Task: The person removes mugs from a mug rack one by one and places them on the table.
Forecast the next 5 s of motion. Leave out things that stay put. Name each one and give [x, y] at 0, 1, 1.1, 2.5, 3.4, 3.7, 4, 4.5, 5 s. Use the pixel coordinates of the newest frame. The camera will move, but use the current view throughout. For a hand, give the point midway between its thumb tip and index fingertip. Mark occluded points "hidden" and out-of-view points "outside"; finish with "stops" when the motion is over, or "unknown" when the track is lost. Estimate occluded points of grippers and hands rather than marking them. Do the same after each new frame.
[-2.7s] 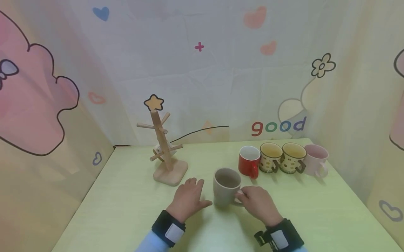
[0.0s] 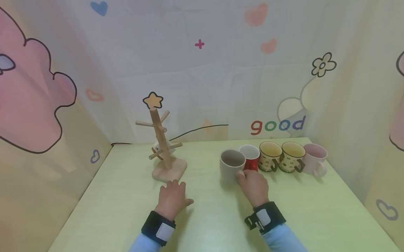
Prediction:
gray mug: [232, 165] [226, 158] stops
left hand: [191, 192] [190, 194] [191, 194] [187, 191] [163, 171] [160, 163] [161, 161] [159, 158] [159, 158]
right hand: [241, 174] [232, 165] [232, 164] [230, 169] [231, 176] [221, 172] [205, 160] [186, 146] [183, 144]

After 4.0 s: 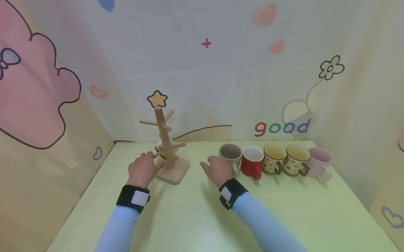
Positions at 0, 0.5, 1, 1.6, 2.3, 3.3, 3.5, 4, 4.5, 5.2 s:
small white mug: [162, 147] [162, 147] [161, 147] [161, 149] [161, 150] [162, 149] [161, 149] [159, 151] [156, 154] [156, 159]
left hand: [164, 160] [162, 157] [162, 157] [173, 161] [162, 151] [166, 139] [166, 139] [162, 141] [158, 145] [157, 150]
right hand: [208, 160] [189, 146] [187, 143] [188, 141] [184, 148] [170, 161] [171, 161] [177, 160] [181, 154] [183, 148]

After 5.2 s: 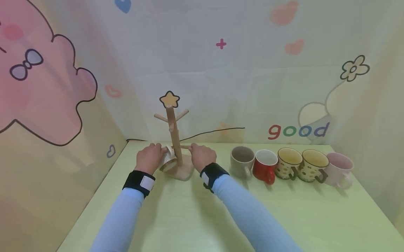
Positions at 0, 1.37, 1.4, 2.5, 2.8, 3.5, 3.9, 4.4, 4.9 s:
small white mug: [167, 159] [169, 160] [169, 160] [164, 160] [164, 160] [164, 160] [163, 160] [159, 161] [157, 165]
left hand: [168, 150] [168, 151] [168, 151] [160, 159] [161, 160] [168, 158] [167, 158] [162, 159] [161, 162]
right hand: [195, 149] [200, 163] [201, 164] [225, 194] [225, 196] [227, 196] stops

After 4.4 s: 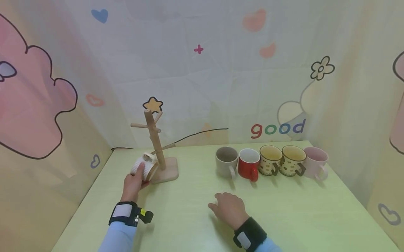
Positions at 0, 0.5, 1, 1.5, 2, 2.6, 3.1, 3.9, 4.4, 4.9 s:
small white mug: [145, 167] [143, 171] [151, 175] [173, 177] [191, 179] [201, 185] [201, 185] [196, 181] [199, 174] [204, 168]
left hand: [148, 165] [147, 168] [154, 172] [176, 170] [193, 174] [203, 181] [203, 181] [198, 179] [183, 181] [180, 185]
right hand: [215, 197] [215, 197] [215, 197] [214, 196] [212, 192] [211, 196] [210, 194] [207, 190] [207, 182] [209, 175]

